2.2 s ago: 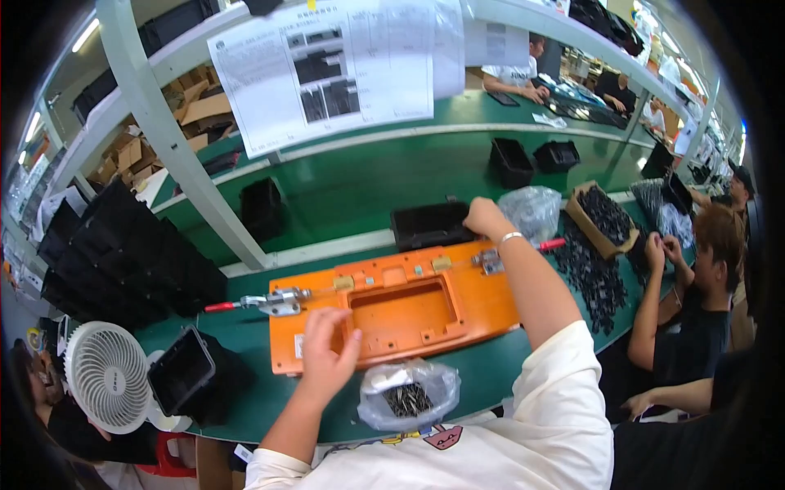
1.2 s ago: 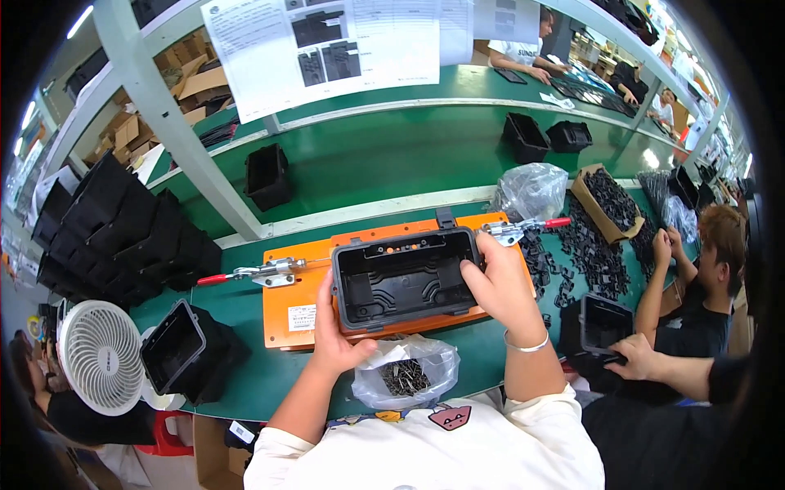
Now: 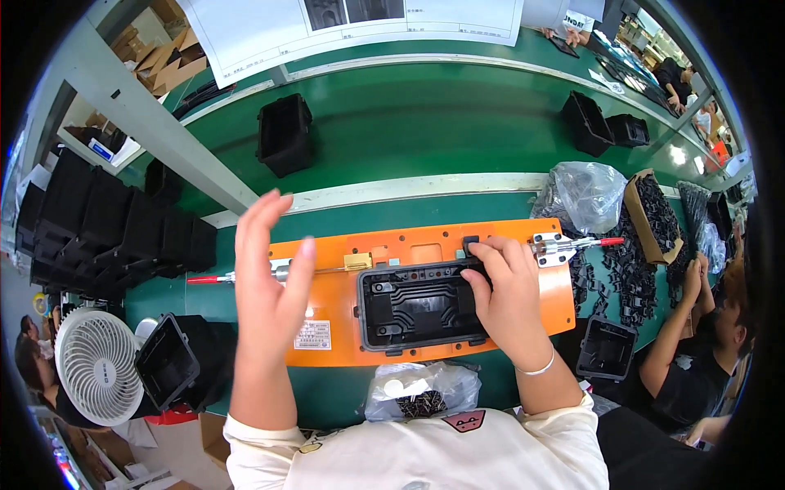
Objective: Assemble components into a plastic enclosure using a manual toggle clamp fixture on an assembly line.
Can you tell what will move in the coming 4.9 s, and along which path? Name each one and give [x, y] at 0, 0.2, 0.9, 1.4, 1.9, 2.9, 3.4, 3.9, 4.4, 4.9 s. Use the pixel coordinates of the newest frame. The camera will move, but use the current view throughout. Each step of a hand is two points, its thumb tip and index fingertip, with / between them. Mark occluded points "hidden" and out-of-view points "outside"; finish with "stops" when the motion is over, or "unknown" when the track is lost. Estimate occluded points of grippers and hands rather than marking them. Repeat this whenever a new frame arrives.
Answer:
black plastic enclosure: [285, 134] [285, 134] [298, 163] [287, 188] [294, 185] stops
black plastic enclosure: [605, 349] [605, 349] [605, 349] [605, 344] [620, 324] stops
small black latch clip: hidden hidden hidden hidden hidden [436, 332] [383, 244] [384, 250] [381, 247] [373, 247]
left hand: [307, 242]/[288, 203] [313, 154]/[300, 129] [266, 195]/[280, 180] [229, 220]/[251, 201] [319, 233]/[364, 190] [436, 351]/[439, 311] [417, 355]/[415, 321] [415, 355]/[420, 324] [412, 351]/[416, 320] [400, 416]/[396, 411]
right hand: [470, 274]/[475, 249] [473, 248]/[483, 227] [509, 307]/[523, 291] [565, 360]/[587, 342] [580, 271]/[589, 267] [445, 335]/[442, 321] [380, 243]/[386, 238] [379, 251]/[390, 244] [380, 254]/[390, 231] [427, 415]/[430, 411]

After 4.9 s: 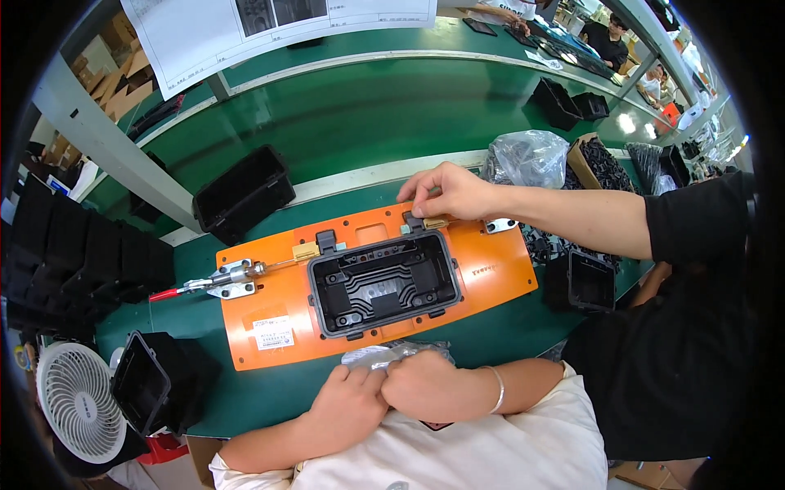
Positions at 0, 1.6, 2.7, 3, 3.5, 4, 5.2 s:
red toggle clamp handle: [163, 294] [163, 294] [154, 285] [151, 288] stops
left hand: [379, 403]/[374, 400] [185, 302]/[174, 290] [113, 265]/[128, 269] [112, 269]/[127, 272] [114, 267]/[126, 270] [113, 267]/[126, 274] [114, 272]/[118, 270]
right hand: [407, 399]/[408, 394] [353, 280]/[343, 249] [335, 250]/[336, 228] [338, 255]/[339, 232] [335, 248]/[338, 231] [332, 246]/[336, 231] [358, 279]/[338, 236]

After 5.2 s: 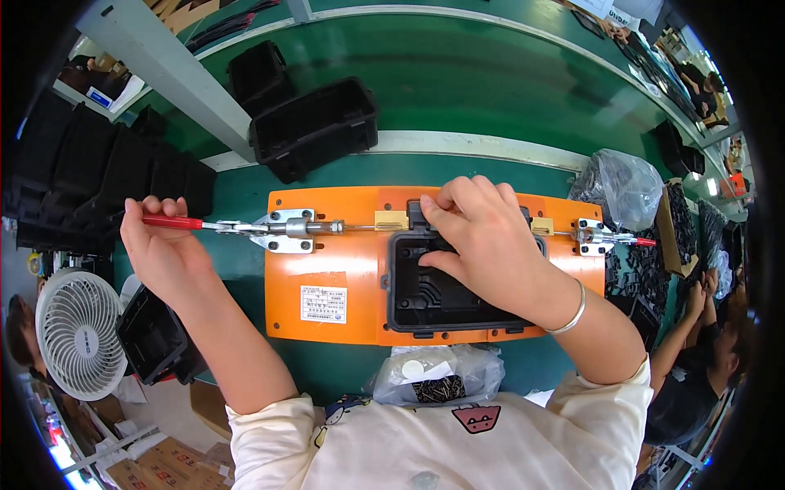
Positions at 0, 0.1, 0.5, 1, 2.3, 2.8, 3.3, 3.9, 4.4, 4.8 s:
black plastic enclosure: [464, 282] [464, 282] [468, 276] [483, 325] [482, 70] [491, 44] stops
black plastic enclosure: [260, 76] [260, 76] [260, 76] [260, 76] [260, 76] [260, 76] [378, 43] [512, 303] [475, 275] [461, 267]
red toggle clamp handle: [174, 222] [177, 229] [195, 232] stops
small black latch clip: [418, 213] [418, 213] [418, 213] [480, 269] hidden hidden hidden hidden hidden hidden
left hand: [137, 201]/[142, 198] [143, 210]/[134, 209] [396, 263]/[365, 270] [447, 379]/[398, 404] [447, 73]/[432, 75] [373, 128]/[369, 90] [350, 79]/[349, 74] [389, 324]/[422, 315] [430, 346]/[421, 309] [417, 330]/[411, 307]
right hand: [436, 261]/[428, 207] [436, 262]/[433, 207] [531, 265]/[556, 258] [549, 266]/[566, 271] [643, 291]/[650, 260] [624, 278]/[641, 232] [620, 261]/[640, 236] [506, 340]/[490, 324] [588, 322]/[624, 300] [617, 343]/[626, 343]

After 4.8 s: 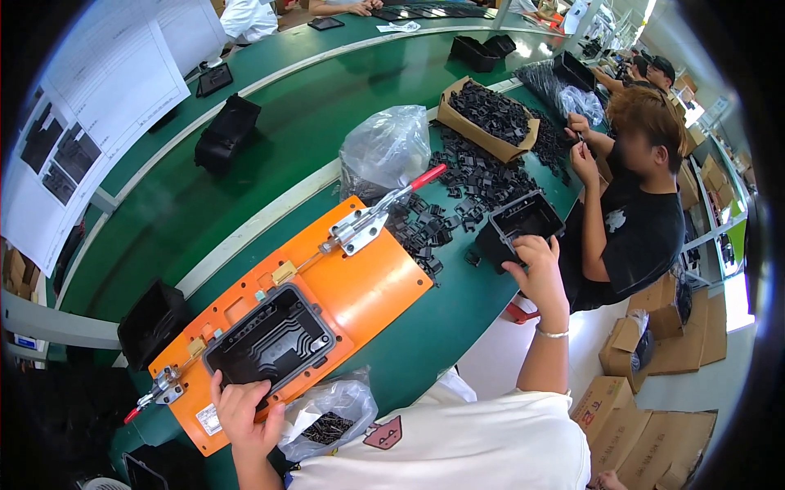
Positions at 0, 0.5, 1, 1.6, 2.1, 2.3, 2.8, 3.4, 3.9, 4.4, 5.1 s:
small black latch clip: hidden hidden [440, 220] [279, 369] [267, 339] [264, 369] [269, 268] [276, 270] [273, 271] [273, 280] [275, 271]
small black latch clip: hidden hidden hidden [242, 380] [251, 377] [284, 389] [268, 371] [280, 373] [281, 372] [281, 376] [216, 336]
left hand: [282, 402]/[266, 389] [275, 398]/[266, 388] [271, 396]/[260, 388] [229, 379]/[235, 380] [239, 379]/[239, 369] [273, 392]/[272, 384] [276, 384]/[263, 362] [284, 380]/[274, 370] [288, 380]/[276, 369] [287, 383]/[277, 371] [219, 343]/[210, 332]
right hand: [506, 267]/[515, 260] [435, 237]/[445, 219] [433, 229]/[435, 218] [298, 388]/[280, 364] [283, 340]/[275, 324] [281, 359]/[275, 342] [279, 266]/[273, 250] [283, 260]/[281, 250] [282, 263]/[280, 253] [287, 275]/[280, 265] [288, 273]/[278, 251]

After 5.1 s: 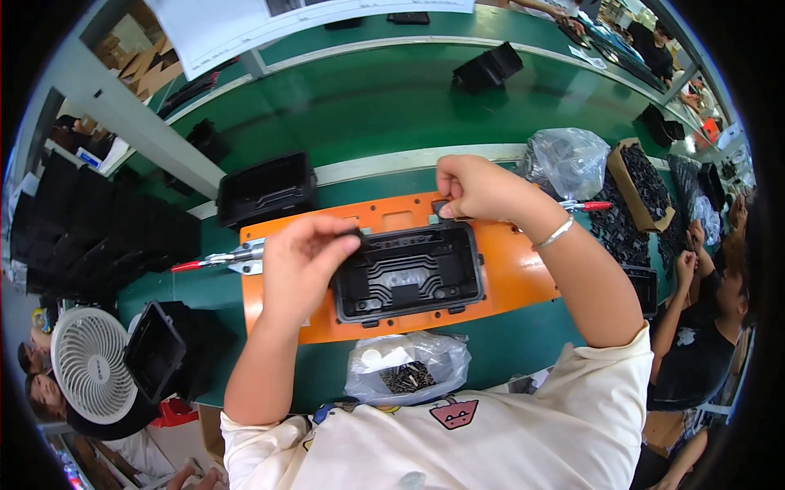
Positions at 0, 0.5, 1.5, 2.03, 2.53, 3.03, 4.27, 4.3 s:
left hand: [354, 243]/[351, 227] [354, 222]/[347, 221] [350, 223]/[356, 219] [351, 219]/[361, 192] [391, 383]/[390, 378] [365, 350]/[370, 344] [192, 275]/[195, 268] [185, 272]/[191, 265]
right hand: [446, 215]/[448, 192] [433, 271]/[443, 229] [428, 276]/[435, 222] [429, 270]/[439, 218] [432, 383]/[428, 377] [440, 365]/[435, 361] [377, 264]/[366, 238] [378, 264]/[367, 240]

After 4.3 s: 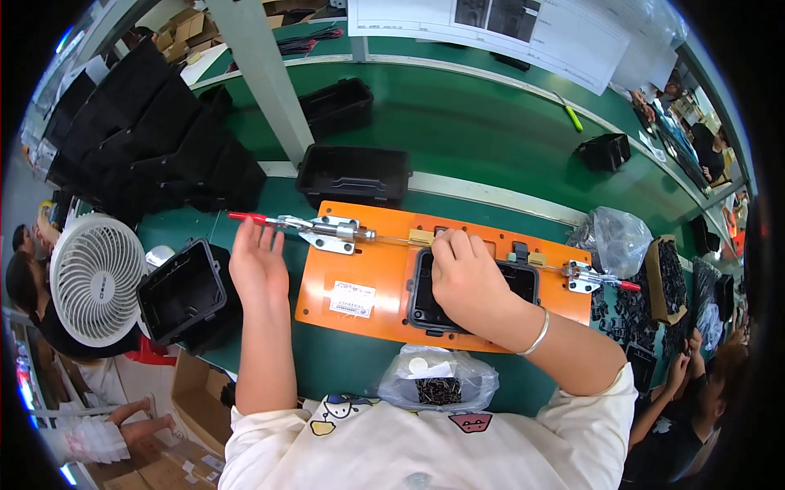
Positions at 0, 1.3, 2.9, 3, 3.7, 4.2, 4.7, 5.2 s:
red toggle clamp handle: [247, 217] [246, 198] [350, 211] [330, 203] [251, 214] stops
red toggle clamp handle: [629, 285] [629, 285] [629, 285] [629, 285] [631, 285] [634, 274] [607, 257] [633, 287]
left hand: [247, 218]/[250, 213] [214, 161]/[227, 173] [371, 205]/[359, 208] [356, 195]/[345, 201] [491, 265]/[490, 235] [510, 268]/[510, 235] [505, 271]/[508, 233] [464, 276]/[440, 247]
right hand: [448, 278]/[446, 253] [442, 247]/[448, 230] [448, 248]/[456, 212] [451, 251]/[461, 209] [629, 281]/[634, 281] [667, 250]/[653, 265] [606, 239]/[608, 260] [670, 281]/[669, 289]

